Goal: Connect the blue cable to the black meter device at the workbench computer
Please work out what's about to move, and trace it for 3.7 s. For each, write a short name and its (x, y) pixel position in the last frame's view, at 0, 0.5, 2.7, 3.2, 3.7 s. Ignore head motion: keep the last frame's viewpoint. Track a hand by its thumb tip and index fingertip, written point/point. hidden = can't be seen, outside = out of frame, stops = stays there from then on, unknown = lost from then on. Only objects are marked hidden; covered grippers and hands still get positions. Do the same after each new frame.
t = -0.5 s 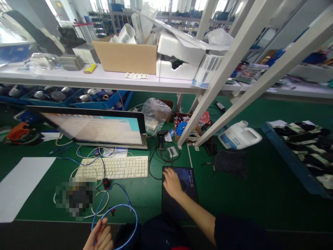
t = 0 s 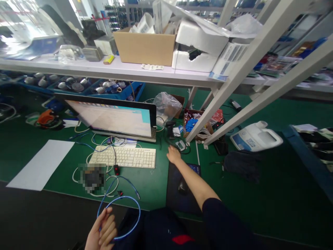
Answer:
blue cable: (127, 199) (102, 222) outside (71, 187) (56, 179)
black meter device: (94, 178) (94, 178) (94, 178) (91, 181) (76, 179)
dark grey cloth: (242, 165) (242, 165) hidden (170, 203) (131, 187)
left hand: (105, 212)/(107, 215) outside (67, 248)/(52, 249) (92, 181)/(76, 179) (78, 182)/(70, 176)
right hand: (168, 154)/(169, 148) (173, 191)/(172, 171) unknown

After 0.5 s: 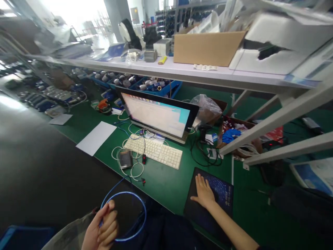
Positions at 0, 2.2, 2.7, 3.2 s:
blue cable: (133, 195) (100, 210) (111, 159) (103, 150)
black meter device: (125, 159) (125, 159) (124, 159) (114, 154)
dark grey cloth: (302, 206) hidden (190, 208) (153, 177)
left hand: (109, 207)/(111, 207) (105, 202)/(96, 198) (125, 159)/(114, 154) (116, 157)/(111, 150)

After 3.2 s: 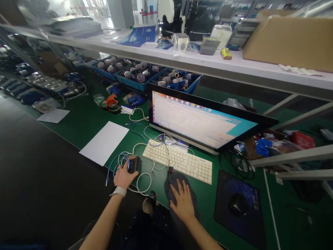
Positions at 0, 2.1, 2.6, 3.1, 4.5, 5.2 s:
blue cable: (120, 160) (137, 138) (125, 132) (117, 136) (55, 138) (64, 151)
black meter device: (134, 165) (114, 137) stops
dark grey cloth: (180, 192) (156, 176) (162, 171) (176, 183) (174, 180) (122, 153)
white keyboard: (178, 160) (175, 147) stops
left hand: (137, 170)/(128, 160) (147, 141)/(150, 139) (133, 138)/(134, 136) (123, 142)/(125, 140) (68, 144)/(72, 141) (71, 153)/(75, 151)

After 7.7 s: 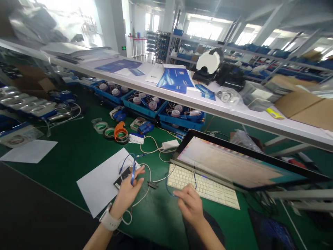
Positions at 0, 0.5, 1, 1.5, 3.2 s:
blue cable: (133, 170) (148, 164) (130, 177) (68, 191) (103, 182)
blue cable: (171, 189) (174, 185) (161, 184) hidden (178, 201)
black meter device: (124, 180) (124, 180) (124, 180) (124, 180) (115, 186)
left hand: (144, 178)/(144, 167) (155, 167)/(154, 175) (150, 189)/(150, 180) (96, 194)/(89, 172) (117, 193)/(113, 182)
right hand: (178, 195)/(173, 193) (178, 209)/(175, 203) (159, 218)/(149, 247) unknown

